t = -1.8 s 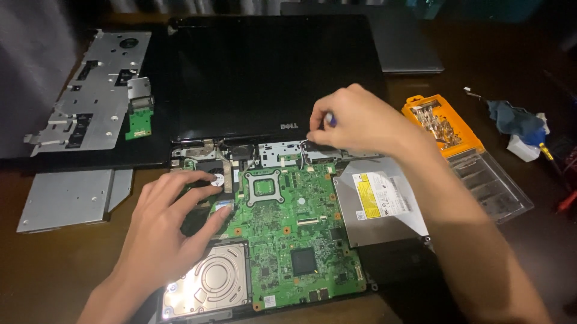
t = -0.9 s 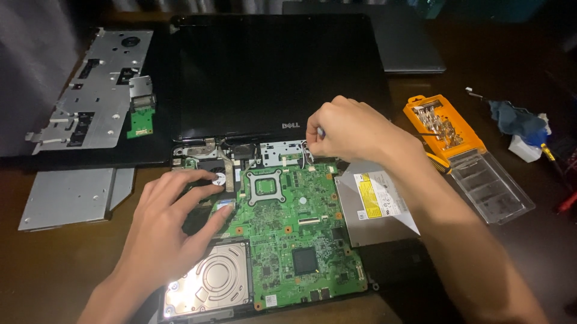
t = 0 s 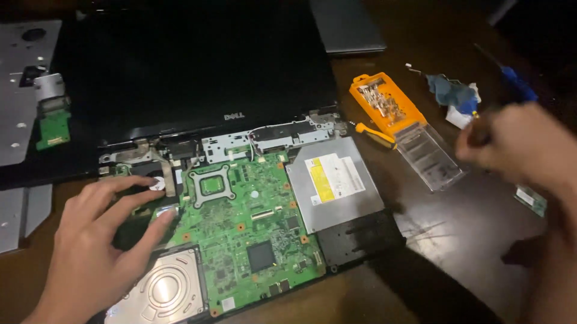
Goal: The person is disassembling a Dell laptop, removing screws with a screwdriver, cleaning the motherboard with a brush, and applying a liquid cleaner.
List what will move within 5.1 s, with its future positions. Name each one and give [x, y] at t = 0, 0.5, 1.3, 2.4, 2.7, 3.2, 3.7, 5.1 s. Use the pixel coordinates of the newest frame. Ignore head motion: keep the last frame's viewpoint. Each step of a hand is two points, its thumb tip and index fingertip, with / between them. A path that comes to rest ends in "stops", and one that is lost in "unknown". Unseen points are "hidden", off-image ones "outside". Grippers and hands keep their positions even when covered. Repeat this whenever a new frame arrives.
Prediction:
blue-handled screwdriver: [480, 135] [487, 151] hidden [312, 107] [300, 132] [336, 134] [374, 136] hidden
long black speaker bar: [277, 135] [277, 135] [278, 133] [285, 121] [279, 144] [303, 155] [306, 153] [316, 170]
right hand: [461, 149]/[467, 156] [463, 158]/[457, 161] [289, 141]/[288, 124] [300, 118]/[300, 113] [294, 145]/[299, 141] [310, 165]/[311, 151] [344, 145]/[345, 127] [327, 192]/[341, 184]

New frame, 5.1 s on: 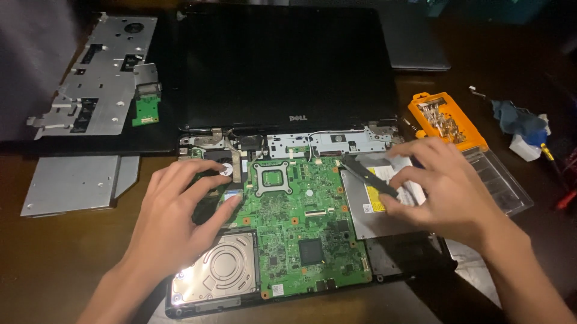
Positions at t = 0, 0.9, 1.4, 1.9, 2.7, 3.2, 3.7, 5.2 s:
long black speaker bar: [370, 178] [332, 204] stops
blue spray bottle with white nozzle: hidden hidden hidden outside [527, 301] [446, 307] [507, 301] [523, 300]
right hand: [380, 201]/[393, 196] [319, 242]/[349, 244] [356, 234]/[384, 235] outside [558, 314]/[546, 258] [466, 317]/[438, 233] [477, 289]/[527, 266] [499, 275]/[546, 267]

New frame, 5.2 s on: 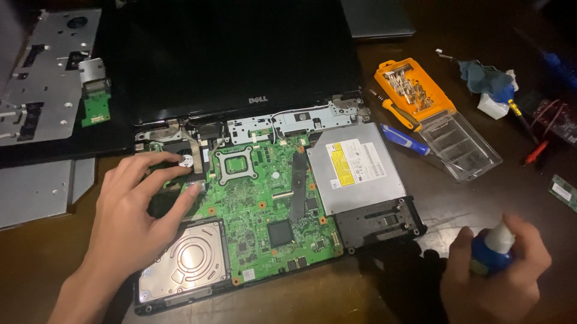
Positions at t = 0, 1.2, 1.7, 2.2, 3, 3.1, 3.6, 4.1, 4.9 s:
blue spray bottle with white nozzle: [490, 254] [449, 269] [460, 259] [466, 257] [428, 140] [451, 145] [465, 157] stops
right hand: [468, 233]/[510, 220] [425, 261]/[436, 231] [443, 257]/[455, 216] [446, 250]/[462, 209] [407, 139]/[426, 97] [426, 144]/[452, 104] [437, 150]/[475, 123] [447, 151]/[482, 117] [451, 152]/[477, 119]

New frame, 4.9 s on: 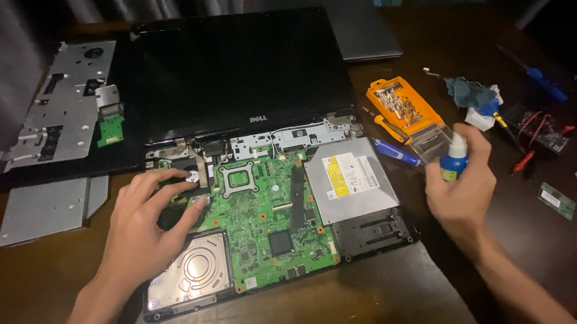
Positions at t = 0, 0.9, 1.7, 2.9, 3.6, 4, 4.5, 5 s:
blue spray bottle with white nozzle: [453, 165] [438, 177] [441, 171] [303, 132] [326, 108] [397, 106] [434, 135] [422, 151]
right hand: [438, 162]/[460, 131] [416, 174]/[443, 145] [414, 164]/[446, 140] [294, 123]/[272, 89] [313, 100]/[300, 62] [387, 103]/[383, 57] [405, 124]/[447, 92] [398, 135]/[430, 123]

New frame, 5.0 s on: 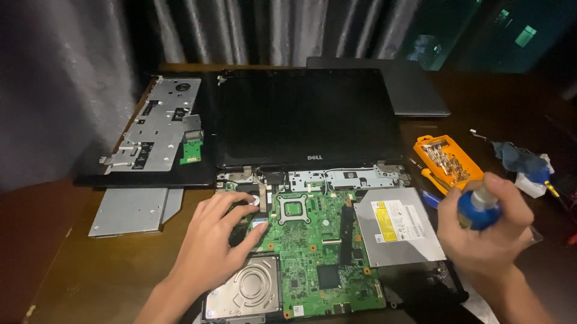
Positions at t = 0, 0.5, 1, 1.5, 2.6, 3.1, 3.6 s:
blue spray bottle with white nozzle: [478, 209] [459, 236] [493, 204] [548, 184] hidden [407, 299] [492, 224]
left hand: [263, 227]/[257, 211] [264, 227]/[258, 211] [263, 228]/[257, 212] [262, 228]/[257, 213] [232, 203]/[245, 196] [211, 190]/[241, 194] [229, 198]/[242, 195]
right hand: [452, 190]/[489, 184] [435, 215]/[471, 233] [470, 183]/[506, 180] [526, 166]/[569, 148] [365, 323]/[355, 312] [385, 270]/[388, 280] [491, 231]/[476, 225]

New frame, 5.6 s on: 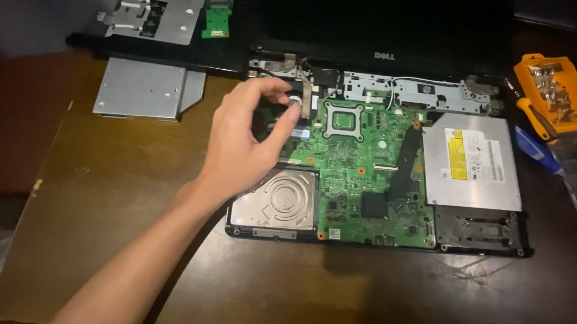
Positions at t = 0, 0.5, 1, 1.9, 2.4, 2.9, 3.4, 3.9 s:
small brush with blue bristles and yellow neck: hidden hidden [388, 241] [311, 182] [312, 217] [295, 264] [255, 254] [229, 221]
left hand: [294, 111]/[290, 92] [257, 86]/[275, 85] [208, 46]/[216, 84] [266, 133]/[221, 154] [266, 133]/[224, 154] [266, 133]/[222, 152] [266, 133]/[219, 153] [266, 134]/[216, 153]

